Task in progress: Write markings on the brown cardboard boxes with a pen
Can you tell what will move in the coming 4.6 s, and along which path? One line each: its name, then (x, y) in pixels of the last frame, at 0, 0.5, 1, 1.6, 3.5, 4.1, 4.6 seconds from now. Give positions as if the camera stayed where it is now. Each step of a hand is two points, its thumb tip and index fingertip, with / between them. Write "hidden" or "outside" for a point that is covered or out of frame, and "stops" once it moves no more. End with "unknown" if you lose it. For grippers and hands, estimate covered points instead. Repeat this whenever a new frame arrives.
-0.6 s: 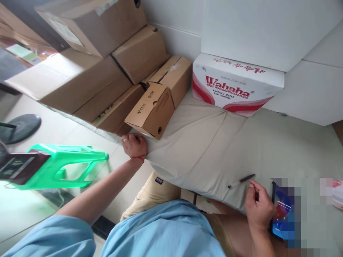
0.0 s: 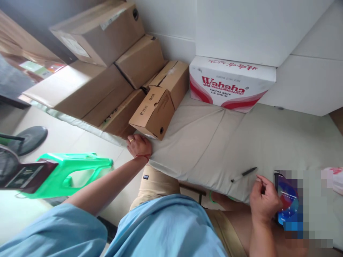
small printed brown cardboard box: (153, 112) (153, 112) (157, 113) (171, 167) (190, 182) (212, 166) (199, 163)
pen with black grip: (244, 174) (244, 174) (244, 174) (241, 176) (199, 194) (228, 196) (216, 192)
left hand: (143, 138)/(143, 137) (144, 137)/(144, 138) (157, 132)/(137, 122) (143, 153)/(152, 151) (161, 165)/(174, 181) (165, 165)/(177, 189) (158, 177)/(166, 158)
right hand: (259, 179)/(258, 177) (261, 181)/(259, 177) (260, 180)/(262, 177) (250, 168)/(255, 178) (210, 228)/(231, 188) (231, 179)/(238, 180) (221, 177)/(227, 179)

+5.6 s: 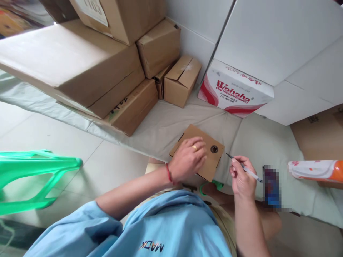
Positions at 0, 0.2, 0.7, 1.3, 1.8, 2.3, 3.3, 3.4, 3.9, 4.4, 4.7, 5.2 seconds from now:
small printed brown cardboard box: (199, 151) (199, 150) (197, 150) (197, 151) (197, 151) (197, 151) (197, 151) (198, 151) (200, 150) (206, 153) stops
pen with black grip: (244, 168) (235, 151) (222, 139) (223, 139) (224, 141) (224, 144) (234, 158) stops
black smartphone: (271, 188) (271, 188) (271, 188) (271, 188) (271, 188) (271, 188) (271, 188) (271, 188) (270, 184) (261, 185) (254, 185) (223, 160)
left hand: (205, 157)/(207, 154) (206, 151)/(208, 142) (206, 153)/(208, 143) (206, 153)/(208, 144) (206, 153)/(207, 144) (206, 153)/(207, 144) (205, 153)/(207, 144) (205, 153)/(207, 145) (193, 170)/(201, 150) (190, 173)/(193, 156) stops
right hand: (232, 158)/(235, 159) (225, 145)/(224, 144) (217, 146)/(218, 150) (222, 144)/(222, 146) (223, 146)/(223, 147) (225, 148)/(225, 150) unknown

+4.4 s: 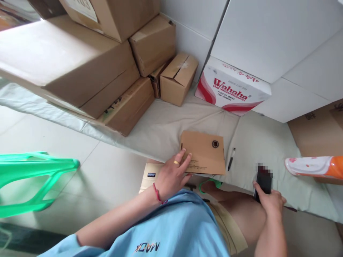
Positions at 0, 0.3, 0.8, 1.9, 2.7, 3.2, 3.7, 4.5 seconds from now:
small printed brown cardboard box: (203, 152) (204, 153) (201, 154) (200, 151) (200, 156) (270, 140) (302, 133) (303, 137)
small taped brown cardboard box: (178, 79) (178, 79) (178, 79) (178, 79) (178, 79) (178, 79) (178, 79) (181, 73)
black smartphone: (258, 182) (252, 182) (219, 159) (256, 179) (256, 175) stops
left hand: (187, 172)/(191, 155) (186, 170)/(191, 154) (187, 171)/(191, 155) (188, 171)/(187, 159) (180, 163)/(180, 143) (179, 153)/(180, 149) (179, 151)/(179, 145) (194, 85)/(170, 60)

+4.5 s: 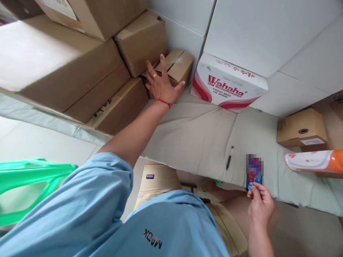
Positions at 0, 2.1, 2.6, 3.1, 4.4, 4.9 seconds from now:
small taped brown cardboard box: (175, 71) (220, 172) (213, 169) (216, 164) (208, 171) (202, 175)
left hand: (188, 83)/(162, 58) (184, 165)/(190, 142) (170, 147)/(183, 141) (165, 152)/(183, 143) (174, 178)/(192, 166) (171, 157)/(176, 147)
right hand: (252, 185)/(253, 185) (245, 188)/(234, 176) (241, 192)/(232, 184) (246, 186)/(235, 178) unknown

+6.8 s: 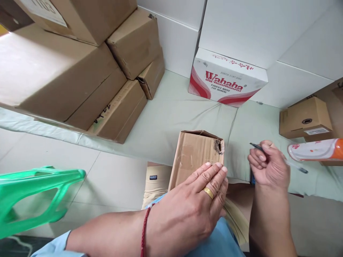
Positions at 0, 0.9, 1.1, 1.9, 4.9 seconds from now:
small taped brown cardboard box: (197, 163) (197, 163) (197, 164) (197, 168) (220, 109)
pen with black grip: (279, 158) (254, 143) (253, 140) (243, 145) (242, 148)
left hand: (227, 210)/(230, 181) (228, 212)/(226, 179) (228, 211)/(226, 179) (176, 182)/(179, 161) (212, 114)/(205, 108)
right hand: (256, 145)/(259, 151) (225, 147)/(222, 152) (224, 144)/(221, 150) (235, 146)/(244, 157) unknown

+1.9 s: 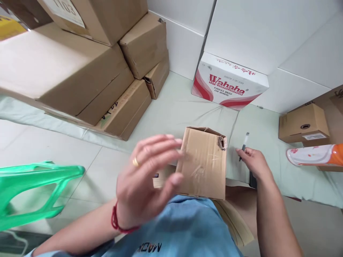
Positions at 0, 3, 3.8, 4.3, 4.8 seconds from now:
small taped brown cardboard box: (203, 163) (222, 111) stops
black smartphone: (253, 180) hidden (255, 162) (265, 136) (260, 141)
left hand: (183, 176)/(186, 157) (215, 115)/(208, 109) (211, 124)/(205, 119) (215, 126)/(204, 126) (214, 125)/(203, 126)

